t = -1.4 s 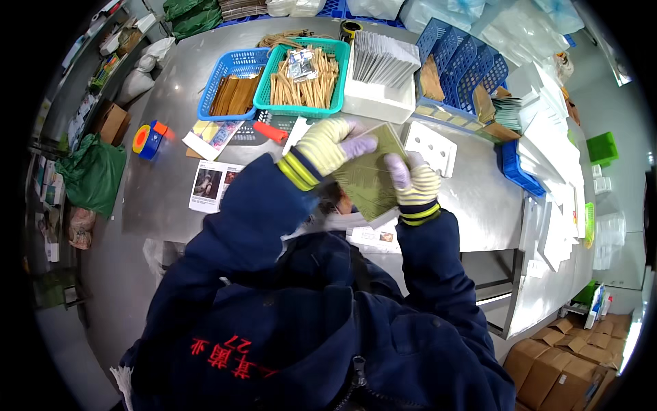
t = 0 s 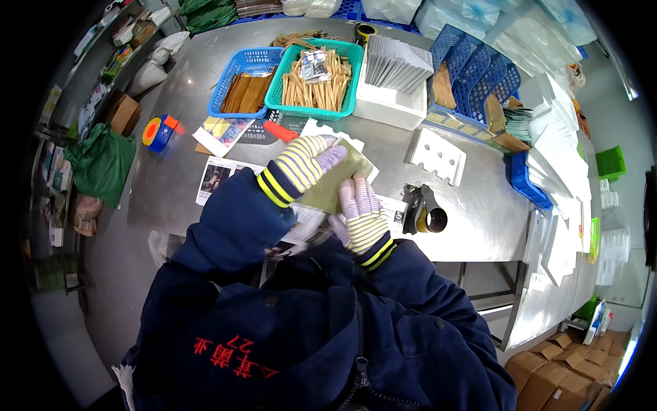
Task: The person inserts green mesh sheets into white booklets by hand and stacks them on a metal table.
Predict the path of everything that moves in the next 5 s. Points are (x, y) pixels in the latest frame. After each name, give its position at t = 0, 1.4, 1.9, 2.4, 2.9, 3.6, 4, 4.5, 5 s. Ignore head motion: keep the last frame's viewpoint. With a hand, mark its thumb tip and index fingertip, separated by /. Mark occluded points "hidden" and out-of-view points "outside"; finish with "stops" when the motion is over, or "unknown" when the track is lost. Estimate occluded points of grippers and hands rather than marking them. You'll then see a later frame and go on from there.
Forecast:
green-covered folding brochure: (334, 180) (338, 192) (308, 186) (316, 171) (433, 89) (406, 87) stops
green-covered folding brochure: (221, 179) (221, 179) (221, 179) (221, 179) (221, 179) (221, 179) (221, 179) (321, 205) (335, 202)
left hand: (343, 150)/(341, 146) (318, 185)/(321, 172) (307, 157)/(309, 153) (278, 135)/(284, 128) (333, 188)/(340, 189) (320, 186)/(325, 188) (325, 210)/(330, 214) (336, 236)/(338, 234) (378, 221)/(368, 210)
right hand: (344, 218)/(347, 186) (385, 209)/(374, 201) (322, 227)/(324, 196) (354, 179)/(347, 173) (446, 92)/(450, 92) (426, 104)/(449, 93) (414, 247)/(416, 237) (383, 250)/(400, 234) (374, 254)/(396, 231)

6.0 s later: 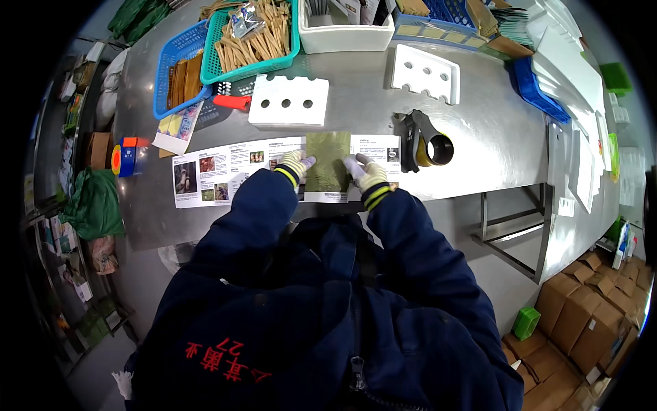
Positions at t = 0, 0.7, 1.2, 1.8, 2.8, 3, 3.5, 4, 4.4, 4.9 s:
green-covered folding brochure: (324, 164) (280, 131) (302, 167) (268, 174) (305, 168) (312, 208) (289, 203) (277, 158) (259, 181) (299, 41)
left hand: (313, 160)/(308, 159) (274, 83)/(272, 84) (251, 173)/(267, 142) (237, 165)/(235, 148) (273, 163)/(274, 150) (273, 224)/(268, 181) (267, 183)/(263, 157) (224, 136)/(246, 128) (223, 167)/(232, 156) (215, 122)/(223, 111)
right hand: (345, 168)/(355, 158) (359, 178)/(360, 179) (341, 88)/(338, 95) (262, 192)/(265, 177) (325, 138)/(331, 135) (329, 143)/(312, 158) (283, 198)/(274, 183) (296, 192)/(276, 162) (256, 182)/(263, 159) (317, 34)/(328, 32)

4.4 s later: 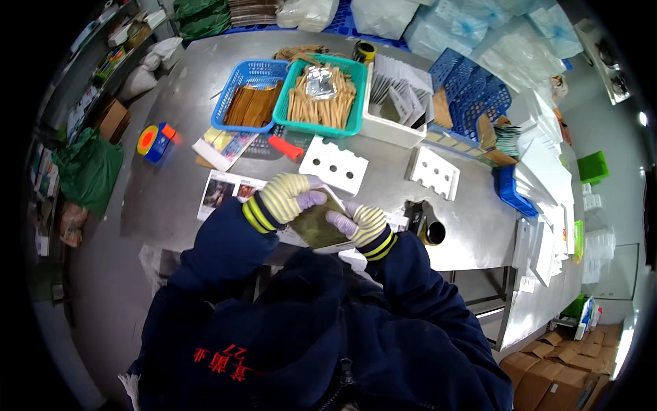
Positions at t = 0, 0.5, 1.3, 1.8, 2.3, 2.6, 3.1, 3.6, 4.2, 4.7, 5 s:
green-covered folding brochure: (319, 219) (374, 121) (406, 107) (397, 106) stops
green-covered folding brochure: (234, 190) (234, 190) (234, 190) (234, 190) (330, 216) (329, 210) (358, 229) (359, 231) (373, 201) (366, 258) (354, 243)
left hand: (322, 196)/(324, 191) (298, 157)/(300, 151) (308, 191)/(313, 189) (326, 224)/(330, 227) (353, 245)/(348, 237) (398, 227)/(379, 220) (356, 225)/(351, 222) (358, 213)/(351, 183) (390, 161)/(373, 156) (385, 234)/(382, 198) (379, 214)/(364, 196)
right hand: (335, 218)/(338, 203) (395, 129)/(399, 129) (409, 119)/(427, 102) (410, 246)/(411, 245) (390, 265)/(405, 249) (369, 269)/(383, 242) (389, 265)/(404, 245) (364, 229)/(365, 227) (400, 195)/(404, 185) (368, 249)/(349, 257) (376, 239)/(363, 229)

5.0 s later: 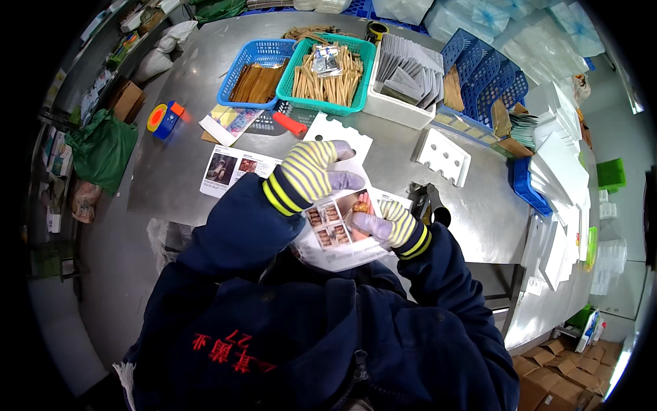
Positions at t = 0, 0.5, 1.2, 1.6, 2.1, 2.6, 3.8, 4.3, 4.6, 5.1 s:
green-covered folding brochure: (339, 218) (343, 180) (357, 216) (337, 211) (336, 179) (301, 178) (410, 89) (391, 80) stops
green-covered folding brochure: (246, 167) (246, 167) (246, 167) (246, 167) (246, 167) (246, 167) (246, 167) (246, 167) (246, 167) (346, 179)
left hand: (363, 186)/(351, 169) (339, 144)/(346, 140) (357, 204)/(356, 174) (346, 190)/(341, 169) (319, 144)/(332, 143) (283, 143)/(293, 135) (313, 182)/(318, 181) (306, 185)/(313, 183) (318, 201)/(324, 203) (371, 215)/(367, 209)
right hand: (362, 215)/(350, 204) (361, 205)/(358, 175) (380, 173)/(362, 176) (352, 205)/(332, 195) (360, 206)/(352, 180) (339, 187)/(337, 183) (427, 76)/(432, 79) (434, 113)/(440, 106) (403, 239)/(410, 228) (387, 243)/(401, 227)

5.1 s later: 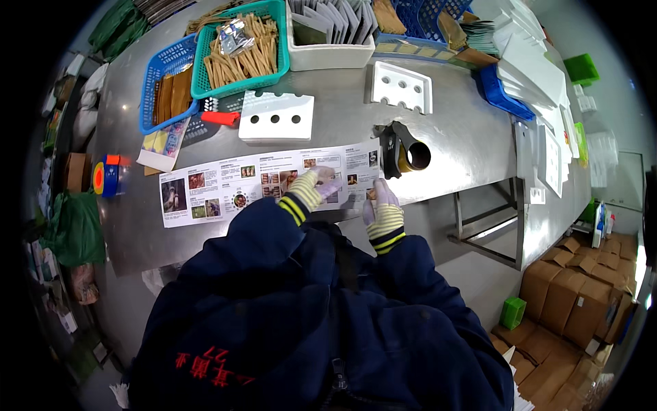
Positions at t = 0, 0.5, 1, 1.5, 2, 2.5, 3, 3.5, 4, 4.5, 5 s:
green-covered folding brochure: (269, 183) (264, 183) (318, 177) (313, 184) (313, 149) (322, 221) (296, 182) (272, 171) (301, 199) (292, 212) (270, 176)
left hand: (340, 181)/(335, 174) (363, 174)/(344, 169) (312, 173)/(305, 169) (329, 154)/(320, 142) (310, 94)/(297, 95) (325, 198)/(315, 139) (285, 157)/(276, 143) (259, 132)/(267, 130) (294, 201)/(287, 169) (291, 186)/(279, 156) (229, 145)/(249, 143)
right hand: (369, 203)/(377, 182) (351, 218)/(354, 192) (350, 188)/(357, 173) (327, 176)/(331, 167) (343, 127)/(348, 109) (301, 198)/(281, 218) (352, 178)/(333, 172) (301, 211)/(286, 182) (343, 124)/(321, 138) (311, 201)/(286, 190) (308, 201)/(285, 172)

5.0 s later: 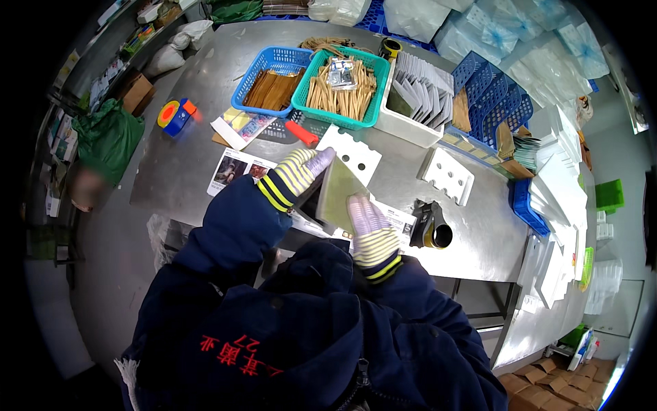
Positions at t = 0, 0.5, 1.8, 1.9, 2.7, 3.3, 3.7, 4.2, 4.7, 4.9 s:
green-covered folding brochure: (340, 195) (318, 182) (421, 106) (415, 106) (415, 106) (415, 106) hidden hidden hidden hidden
green-covered folding brochure: (241, 169) (241, 169) (241, 169) (241, 169) (345, 202) (375, 217) (386, 220) (371, 182) (415, 244) (376, 253)
left hand: (328, 156)/(338, 163) (297, 144)/(306, 141) (307, 184)/(312, 184) (305, 184)/(311, 184) (362, 236)/(359, 225) (352, 212)/(347, 208) (369, 201)/(365, 171) (362, 134)/(354, 138) (389, 221)/(387, 199) (390, 241)/(394, 191)
right hand: (359, 227)/(355, 197) (356, 192)/(354, 190) (428, 103)/(441, 99) (432, 106)/(444, 102) (387, 261)/(405, 245) (378, 240)/(386, 232) (367, 225)/(370, 221) (393, 231)/(391, 236) (421, 181)/(403, 190) (368, 230)/(344, 247)

